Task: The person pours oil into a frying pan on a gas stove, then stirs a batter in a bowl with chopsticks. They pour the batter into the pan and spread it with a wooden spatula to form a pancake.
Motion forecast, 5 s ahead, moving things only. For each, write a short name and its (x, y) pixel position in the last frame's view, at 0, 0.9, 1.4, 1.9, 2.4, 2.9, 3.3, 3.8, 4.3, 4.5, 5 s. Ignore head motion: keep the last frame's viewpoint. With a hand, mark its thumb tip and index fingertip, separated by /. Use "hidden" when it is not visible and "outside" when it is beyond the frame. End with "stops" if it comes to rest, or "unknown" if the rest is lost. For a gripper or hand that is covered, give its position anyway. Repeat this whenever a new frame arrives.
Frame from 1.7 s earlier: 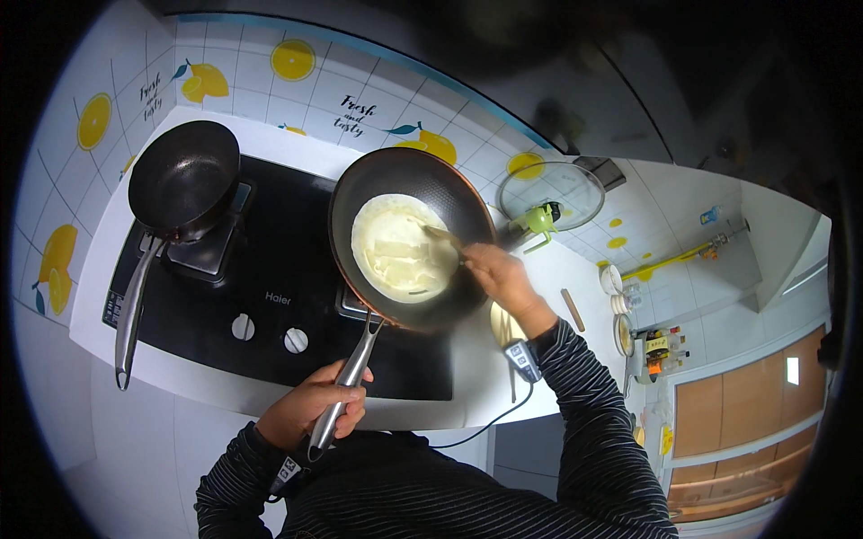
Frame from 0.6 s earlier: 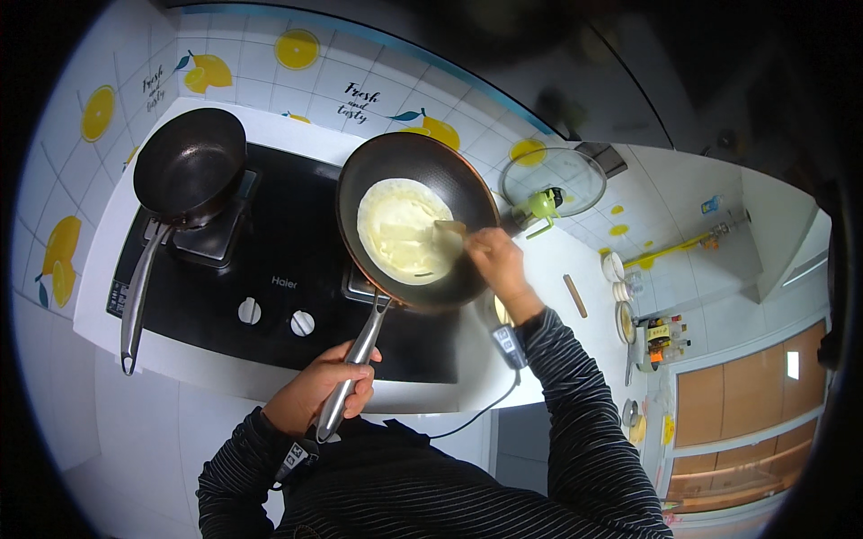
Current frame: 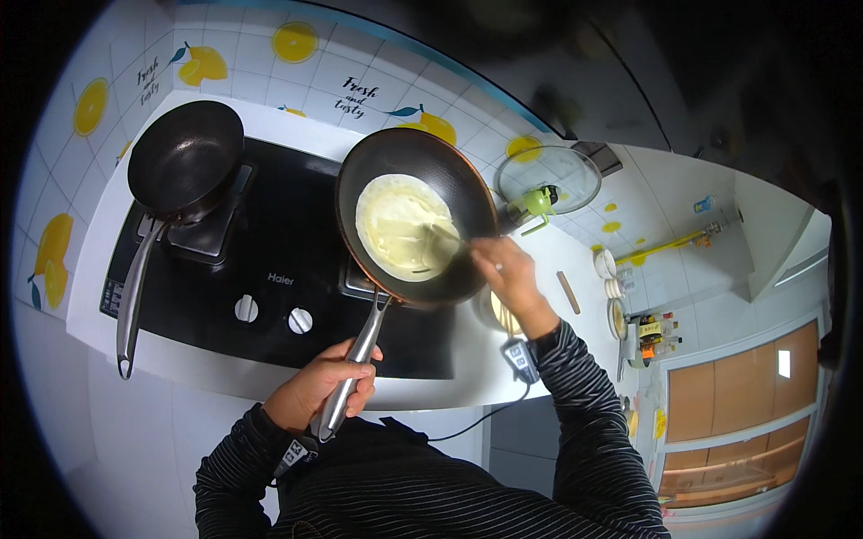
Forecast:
wooden spatula: (458, 243) (435, 269) (413, 252) (387, 223) (416, 222) (372, 188) (446, 212) (433, 225) (425, 227) (390, 220) (395, 168)
left hand: (369, 369)/(379, 357) (378, 373)/(386, 358) (375, 369)/(383, 358) (370, 366)/(379, 357) (352, 366)/(364, 359) (346, 362)/(363, 357) (347, 359)/(364, 356) (347, 357)/(363, 354) (348, 357)/(364, 354) (346, 355)/(364, 353) (340, 352)/(362, 352)
right hand: (474, 257)/(476, 246) (449, 276)/(449, 269) (421, 246)/(422, 233) (384, 206)/(392, 201) (397, 185)/(413, 181) (373, 142)/(383, 149) (442, 188)/(445, 181) (427, 209)/(427, 198) (415, 208)/(418, 201) (378, 195)/(388, 194) (406, 118)/(406, 128)

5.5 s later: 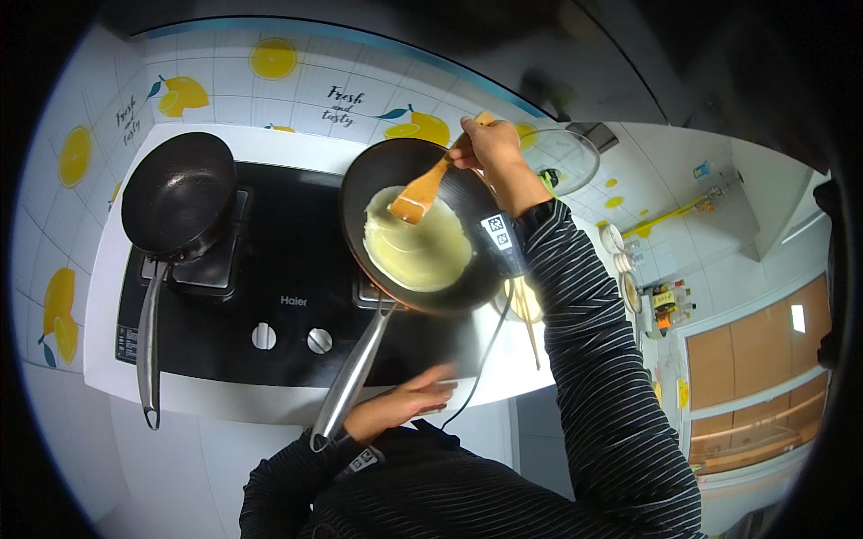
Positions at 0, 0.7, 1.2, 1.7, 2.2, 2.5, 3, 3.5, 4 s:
wooden spatula: (436, 175) (408, 214) (445, 196) (397, 268) (435, 295) (458, 225) (447, 253) (450, 277) (471, 309)
left hand: (449, 389)/(453, 367) (397, 396)/(401, 383) (449, 400)/(453, 386) (407, 402)/(412, 401) (357, 385)/(369, 389) (349, 380)/(373, 382) (321, 379)/(335, 376) (266, 396)/(281, 407) (387, 451)/(390, 442)
right hand: (463, 120)/(461, 138) (417, 163)/(422, 179) (463, 183)/(461, 175) (419, 298)/(409, 292) (464, 310)/(456, 301) (484, 252)/(478, 238) (476, 290)/(468, 270) (463, 305)/(457, 289) (480, 332)/(476, 315)

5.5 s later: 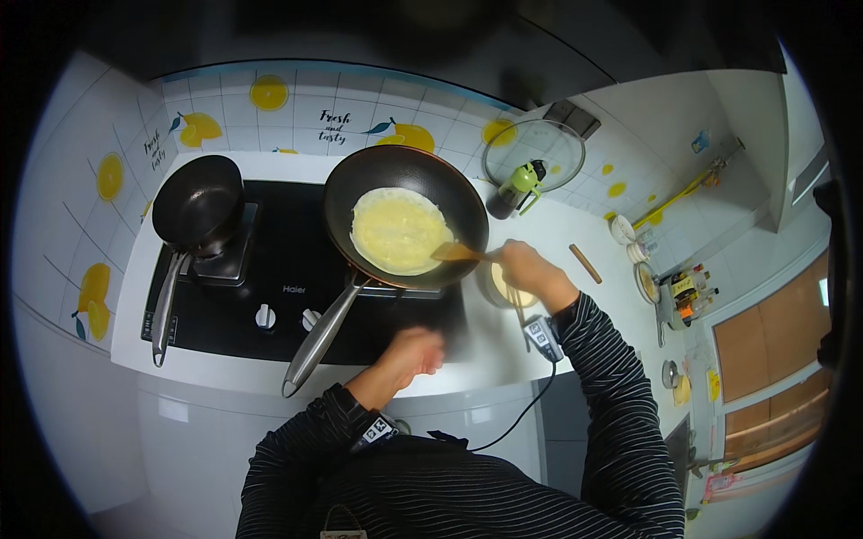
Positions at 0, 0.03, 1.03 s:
wooden spatula: (472, 255) (472, 254) (480, 234)

